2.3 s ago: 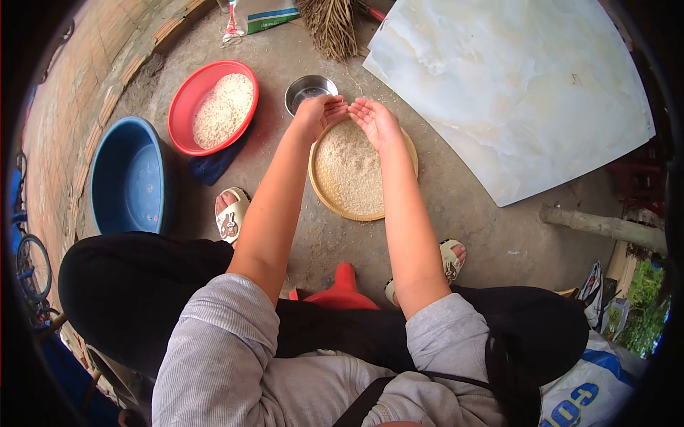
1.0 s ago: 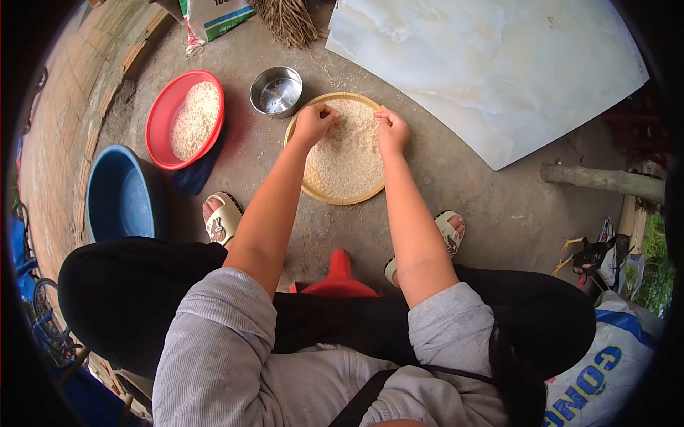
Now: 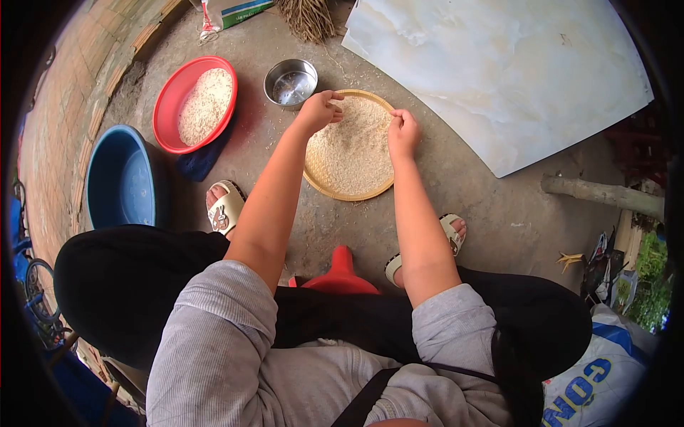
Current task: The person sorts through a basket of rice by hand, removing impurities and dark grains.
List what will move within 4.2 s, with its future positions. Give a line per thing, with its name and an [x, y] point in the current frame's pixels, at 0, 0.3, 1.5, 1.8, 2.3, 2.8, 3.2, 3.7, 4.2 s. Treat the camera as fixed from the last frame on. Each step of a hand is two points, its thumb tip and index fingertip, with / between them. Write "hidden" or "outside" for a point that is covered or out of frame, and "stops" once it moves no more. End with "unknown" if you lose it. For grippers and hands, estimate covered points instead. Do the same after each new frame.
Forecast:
white rice grains: [351, 152] [350, 151] [346, 141] [345, 138] [351, 150] stops
left hand: [335, 106]/[343, 99] [334, 105]/[336, 104] [382, 137]/[385, 136] [386, 138]/[384, 137] [350, 113]/[351, 117] [277, 74]/[280, 68] [271, 74]/[271, 71] [346, 128]/[345, 125] [348, 126]/[344, 122]
right hand: [399, 118]/[394, 113] [388, 132]/[387, 126] [414, 115]/[406, 125] [424, 121]/[415, 127] [371, 88]/[365, 98] [308, 82]/[303, 70] [376, 114]/[372, 107] [387, 142]/[386, 136] [375, 139]/[377, 138]

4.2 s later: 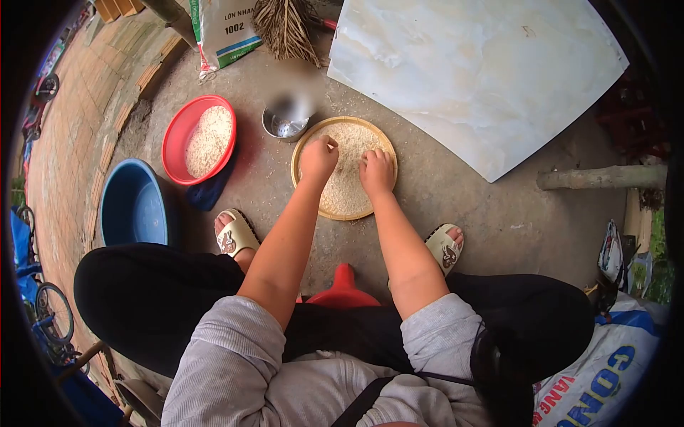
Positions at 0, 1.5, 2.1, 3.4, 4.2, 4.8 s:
left hand: [337, 150]/[334, 147] [323, 129]/[324, 133] [352, 154]/[355, 150] [325, 125]/[329, 123] [323, 136]/[326, 138] [313, 118]/[326, 115]
right hand: [364, 160]/[366, 159] [366, 156]/[367, 156] [369, 159]/[369, 156] [359, 131]/[361, 129] [334, 107]/[336, 118] [330, 111]/[336, 122]

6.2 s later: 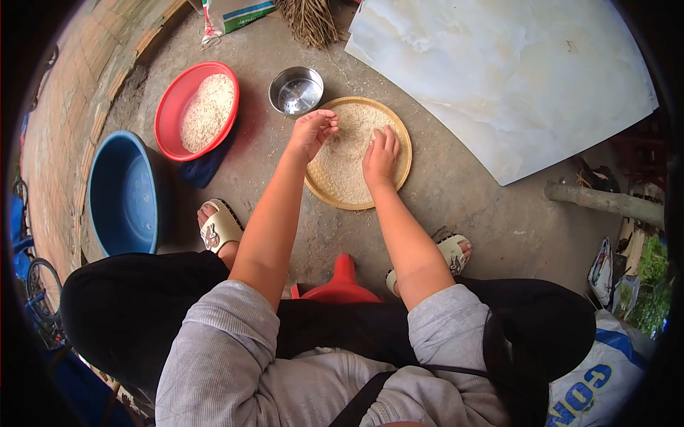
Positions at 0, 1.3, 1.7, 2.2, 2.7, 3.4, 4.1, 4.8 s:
white rice grains: [351, 158] [352, 172] [351, 165] [351, 153] [349, 149] [354, 150] [364, 146] [363, 146]
left hand: [327, 116]/[332, 115] [347, 122]/[362, 123] [331, 115]/[337, 120] [280, 93]/[286, 82] [274, 83]/[273, 77] [336, 93]/[340, 87] [362, 150]/[365, 146] [373, 149]/[375, 146]
right hand: [373, 143]/[376, 130] [359, 139]/[353, 120] [359, 138]/[370, 115] [359, 153]/[375, 133] [358, 150]/[374, 131] [357, 150]/[373, 132] [384, 159]/[387, 151] [388, 152]/[389, 150]

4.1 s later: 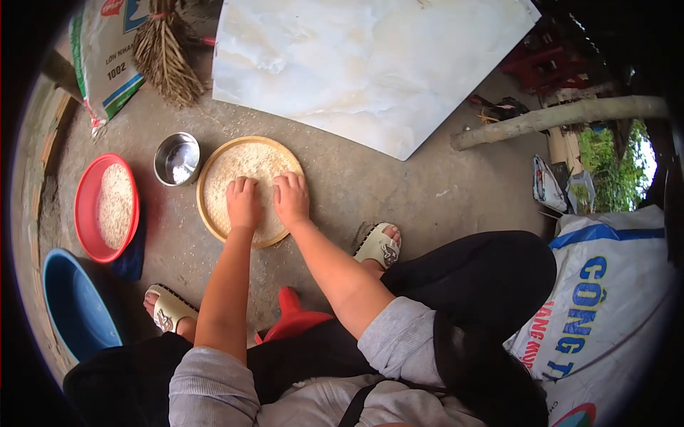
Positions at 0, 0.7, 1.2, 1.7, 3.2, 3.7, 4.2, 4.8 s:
white rice grains: [254, 184] [253, 184] [252, 187] [252, 188] [252, 198] stops
left hand: [254, 188]/[255, 184] [263, 183]/[264, 179] [255, 181]/[252, 177] [258, 186]/[256, 184] [229, 168]/[231, 168] [231, 188]/[234, 185] stops
right hand: [278, 188]/[277, 179] [278, 180]/[278, 177] [270, 187]/[268, 181] [266, 185]/[268, 182] [279, 175]/[282, 175] [274, 189]/[275, 187] [288, 175]/[290, 175] [280, 179]/[280, 175]

